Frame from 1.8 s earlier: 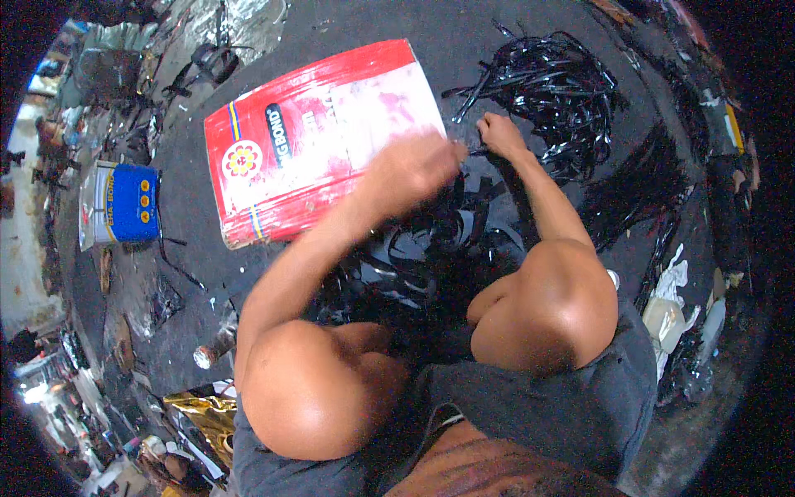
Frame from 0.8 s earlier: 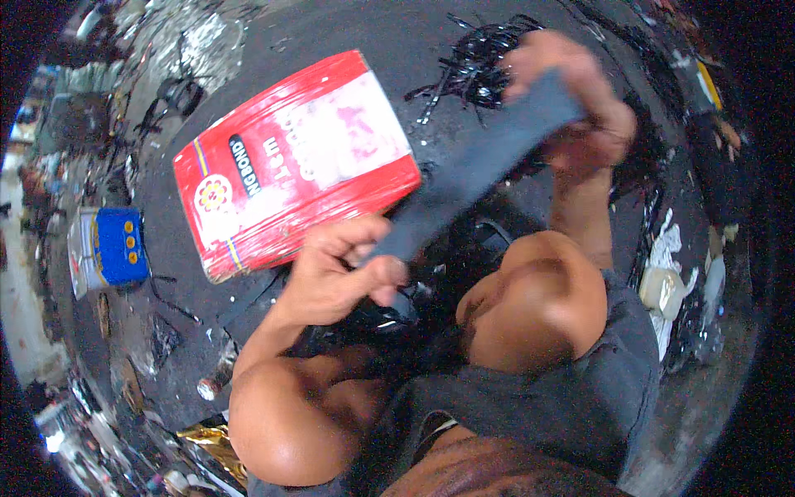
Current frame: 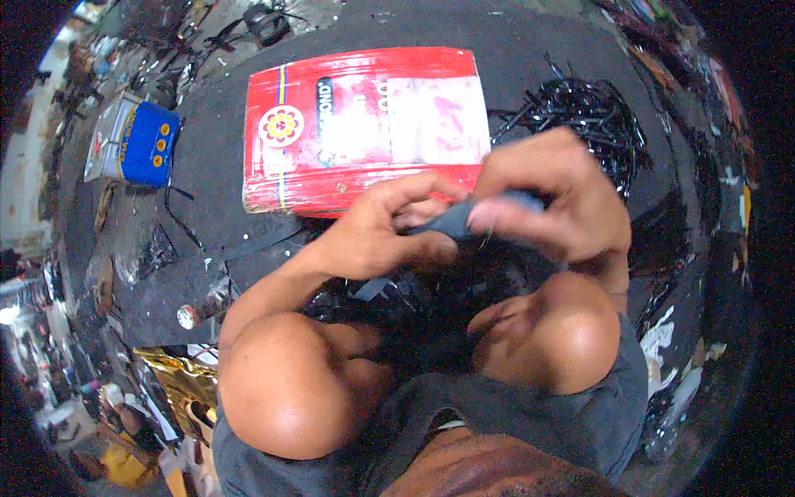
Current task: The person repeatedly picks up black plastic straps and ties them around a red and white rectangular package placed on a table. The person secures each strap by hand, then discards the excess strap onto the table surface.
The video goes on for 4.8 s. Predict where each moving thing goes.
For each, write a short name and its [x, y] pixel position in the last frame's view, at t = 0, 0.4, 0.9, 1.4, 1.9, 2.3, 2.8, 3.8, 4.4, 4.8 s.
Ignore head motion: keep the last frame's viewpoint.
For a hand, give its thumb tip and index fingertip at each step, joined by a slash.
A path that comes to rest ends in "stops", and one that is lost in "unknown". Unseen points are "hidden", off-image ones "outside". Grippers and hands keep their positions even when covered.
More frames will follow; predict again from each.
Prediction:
black plastic strap: [466, 217] [338, 127] [340, 123] [348, 117] [346, 117] [351, 119] [371, 119] [382, 113] [489, 124] [491, 134]
left hand: [451, 263]/[465, 201] [210, 168]/[207, 169] [451, 110]/[448, 87] [447, 117]/[444, 109] [447, 115]/[447, 108] [449, 113]/[446, 108] [481, 108]/[474, 106] [473, 108]/[469, 104] [479, 108]/[476, 104] [468, 125]/[486, 110]
right hand: [482, 225]/[488, 205] [464, 111]/[471, 113] [458, 103]/[460, 91] [465, 120]/[468, 110] [466, 118]/[472, 108] [473, 104]/[480, 102] [496, 98]/[494, 113] [501, 75]/[490, 81] [499, 130]/[499, 139] [508, 140]/[513, 139]

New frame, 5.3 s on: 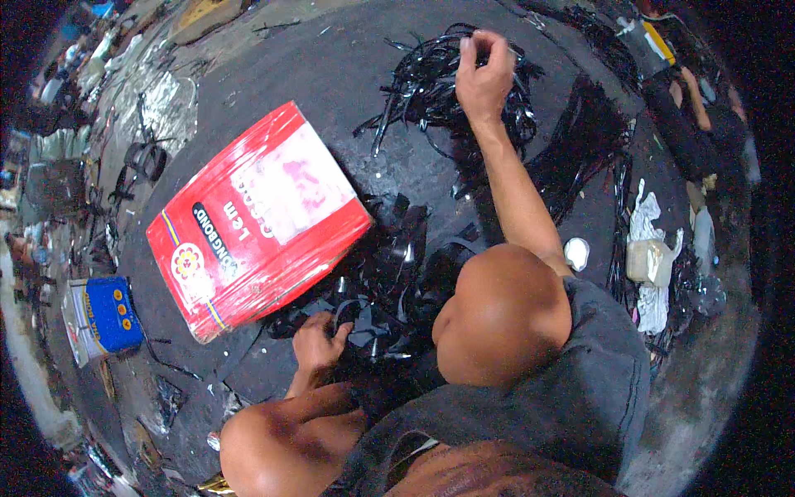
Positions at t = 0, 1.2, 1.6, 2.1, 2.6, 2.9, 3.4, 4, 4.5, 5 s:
black plastic strap: [344, 317] [237, 224] [232, 237] [233, 233] [231, 232] [233, 231] [238, 228] [253, 218] [272, 194] [265, 198]
left hand: [349, 321]/[333, 317] [155, 258]/[138, 246] [305, 179]/[297, 167] [304, 174]/[302, 163] [305, 173]/[297, 166] [304, 172]/[298, 167] [306, 165]/[302, 164] [328, 152]/[323, 153] stops
right hand: [466, 38]/[479, 35] [314, 167]/[309, 155] [311, 169]/[310, 154] [318, 168]/[308, 153] [322, 168]/[314, 153] [320, 157]/[317, 145] [322, 140]/[328, 135] [328, 107]/[339, 122] [396, 148]/[406, 144] [331, 116]/[335, 121]

